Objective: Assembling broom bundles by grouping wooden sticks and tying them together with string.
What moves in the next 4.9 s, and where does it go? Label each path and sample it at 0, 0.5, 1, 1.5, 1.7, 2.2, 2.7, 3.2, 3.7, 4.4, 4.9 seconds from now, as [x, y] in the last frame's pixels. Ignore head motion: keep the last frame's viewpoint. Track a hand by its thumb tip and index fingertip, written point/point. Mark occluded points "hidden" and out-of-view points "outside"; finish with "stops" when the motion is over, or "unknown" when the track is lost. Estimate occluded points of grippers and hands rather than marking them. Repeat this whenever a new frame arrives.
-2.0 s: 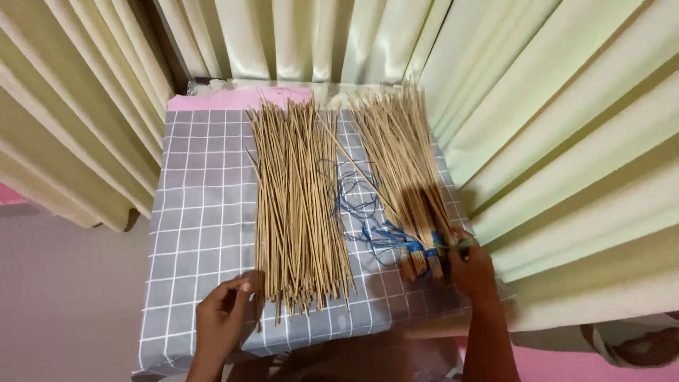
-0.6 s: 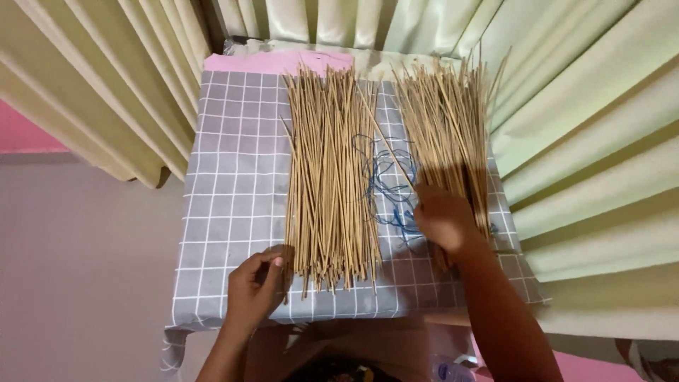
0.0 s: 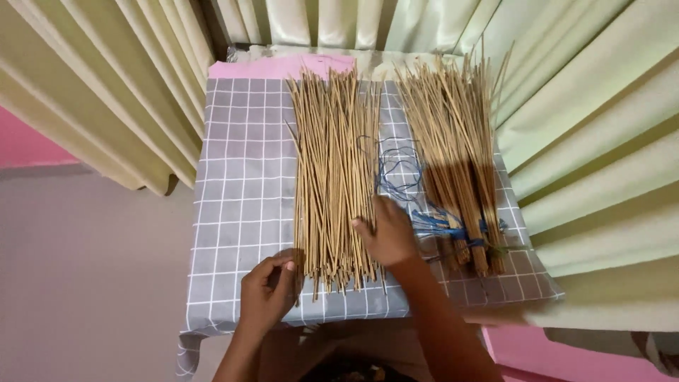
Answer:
loose blue string: [397, 172] [397, 172] [397, 172] [397, 172] [397, 172] [390, 166] [420, 137] [416, 121] [413, 154] stops
left hand: [290, 266]/[295, 262] [292, 264]/[297, 257] [286, 267]/[289, 258] [275, 253]/[279, 244] [275, 253]/[277, 246] [274, 253]/[279, 245] [274, 254]/[279, 246] [275, 254]/[280, 247] [274, 255]/[280, 246] [282, 248]/[279, 240] [330, 236]/[292, 212]
right hand: [354, 221]/[375, 192] [333, 223]/[347, 188] [363, 215]/[367, 197] [356, 228]/[351, 221] [361, 228]/[357, 228] [387, 190]/[377, 186] [435, 99]/[432, 88] [464, 87]/[480, 59] [438, 164]/[439, 143] [347, 263]/[356, 227] [393, 221]/[385, 219]

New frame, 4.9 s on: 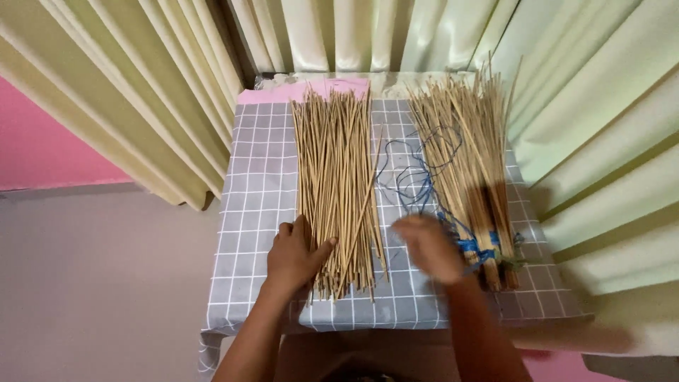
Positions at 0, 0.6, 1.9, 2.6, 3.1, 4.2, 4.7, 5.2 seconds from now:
untied bunch of wooden sticks: hidden hidden [346, 223] [344, 176] [334, 180] [351, 182] [361, 190] [455, 153]
left hand: [333, 240]/[301, 218] [361, 244]/[332, 211] [337, 292]/[336, 272] [324, 249]/[330, 247] [351, 239]/[353, 240] [333, 241]/[346, 239] [352, 247]/[361, 221] [306, 229]/[302, 227]
right hand: [397, 228]/[390, 225] [478, 230]/[473, 229] [342, 253]/[339, 260] [372, 242]/[366, 242] [351, 252]/[349, 241] [368, 252]/[361, 260] [364, 271]/[355, 262] [422, 218]/[409, 225]

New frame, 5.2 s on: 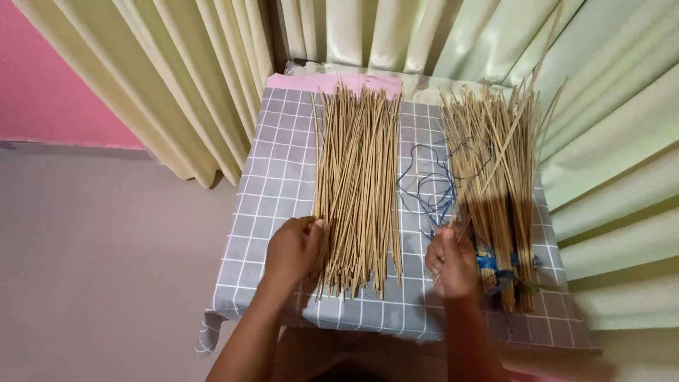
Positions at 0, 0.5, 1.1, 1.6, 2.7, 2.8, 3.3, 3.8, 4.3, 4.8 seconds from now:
untied bunch of wooden sticks: [490, 170] [449, 172] [448, 167] [444, 163] [423, 168] [417, 171] [414, 175] [443, 178] [448, 171] [496, 162]
few thin wooden sticks: hidden hidden [295, 179] [290, 154] [360, 178] [360, 177] [398, 195] [384, 189] [385, 177] hidden
left hand: [327, 226]/[321, 224] [309, 227]/[304, 225] [281, 232]/[286, 231] [281, 209]/[282, 208] [343, 244]/[351, 241] [344, 246]/[351, 243] [369, 260]/[378, 253] [358, 254]/[367, 269] [354, 259]/[364, 256] [362, 275]/[363, 252]
right hand: [446, 231]/[431, 236] [421, 239]/[410, 246] [424, 241]/[414, 235] [425, 242]/[415, 234] [395, 242]/[384, 234] [397, 241]/[387, 234] [376, 241]/[370, 245] [399, 238]/[385, 241] [400, 242]/[385, 246] [425, 224]/[406, 239]

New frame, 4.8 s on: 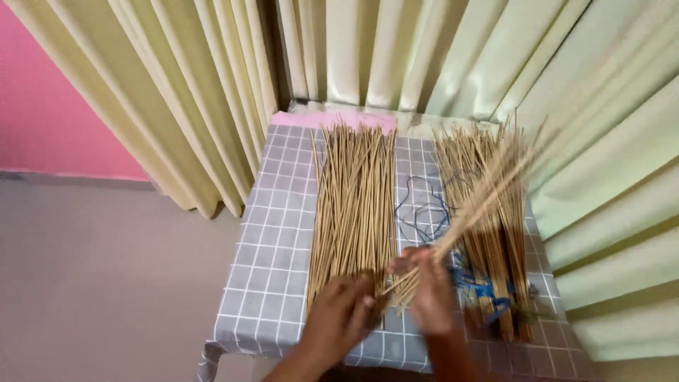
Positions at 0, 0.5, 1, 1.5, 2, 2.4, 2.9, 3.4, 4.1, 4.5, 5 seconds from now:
untied bunch of wooden sticks: [488, 191] [442, 171] [450, 178] [447, 177] [443, 180] [475, 173] [505, 186] [539, 181] [480, 175] [484, 168] [434, 175]
few thin wooden sticks: hidden hidden [314, 202] [290, 188] [404, 199] [384, 197] hidden hidden hidden hidden hidden
few thin wooden sticks: hidden hidden hidden hidden hidden hidden hidden hidden [321, 198] [279, 184] [381, 198]
left hand: [365, 299]/[366, 276] [324, 234]/[312, 232] [309, 240]/[305, 238] [281, 252]/[281, 254] [374, 273]/[382, 272] [363, 263]/[366, 274] [365, 269]/[361, 296] [326, 252]/[317, 249] [312, 250]/[312, 250] [270, 253]/[278, 252] [351, 267]/[361, 274]
right hand: [425, 250]/[407, 264] [419, 256]/[405, 271] [418, 260]/[405, 269] [418, 258]/[405, 265] [378, 258]/[371, 264] [403, 253]/[392, 269] [412, 251]/[402, 258] [474, 212]/[457, 234] [425, 254]/[411, 266] [426, 254]/[412, 265] [376, 244]/[368, 252]

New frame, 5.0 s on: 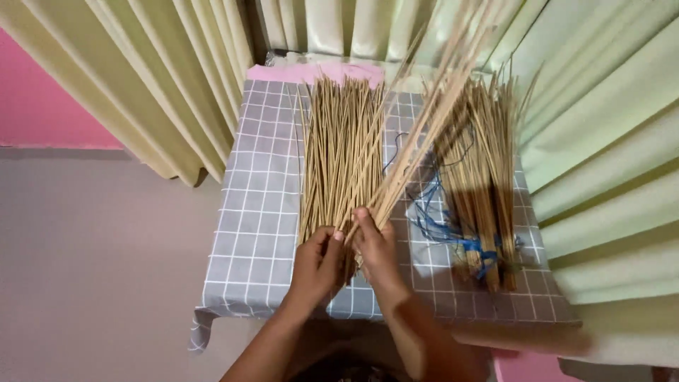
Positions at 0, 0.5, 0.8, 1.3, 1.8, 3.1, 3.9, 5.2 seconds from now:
untied bunch of wooden sticks: [424, 133] [453, 152] [473, 146] [533, 148] [474, 130] [471, 130] [462, 145] [479, 155]
few thin wooden sticks: [368, 159] [386, 174] hidden hidden hidden hidden hidden hidden
few thin wooden sticks: hidden hidden hidden hidden hidden [312, 158] [352, 162] [375, 164]
left hand: [339, 232]/[350, 238] [352, 242]/[361, 239] [348, 251]/[359, 239] [299, 211]/[295, 213] [316, 216]/[303, 212] [302, 214]/[310, 218] [340, 226]/[350, 231] [357, 233]/[359, 230]
right hand: [365, 208]/[357, 216] [381, 213]/[372, 218] [394, 220]/[387, 215] [446, 193]/[439, 211] [410, 219]/[396, 232] [396, 219]/[387, 224] [386, 214]/[378, 215] [381, 212]/[372, 212]

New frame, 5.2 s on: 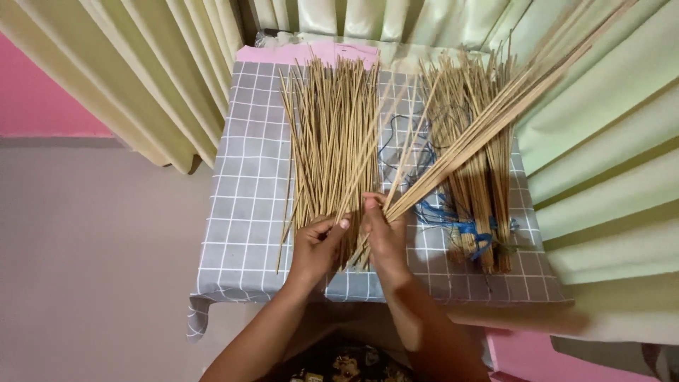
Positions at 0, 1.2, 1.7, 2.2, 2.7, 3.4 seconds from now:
untied bunch of wooden sticks: [472, 138] [467, 142] [534, 120] [472, 115] [472, 129] [469, 134]
few thin wooden sticks: hidden hidden hidden hidden [289, 169] [267, 150]
left hand: [348, 219]/[351, 217] [351, 236]/[358, 227] [301, 209]/[295, 211] [301, 187]/[291, 192] [299, 189]/[293, 197] [266, 190]/[266, 192]
right hand: [372, 198]/[364, 198] [370, 204]/[366, 206] [457, 156]/[440, 187] [401, 202]/[392, 215] [406, 206]/[396, 215] [407, 208]/[397, 217]

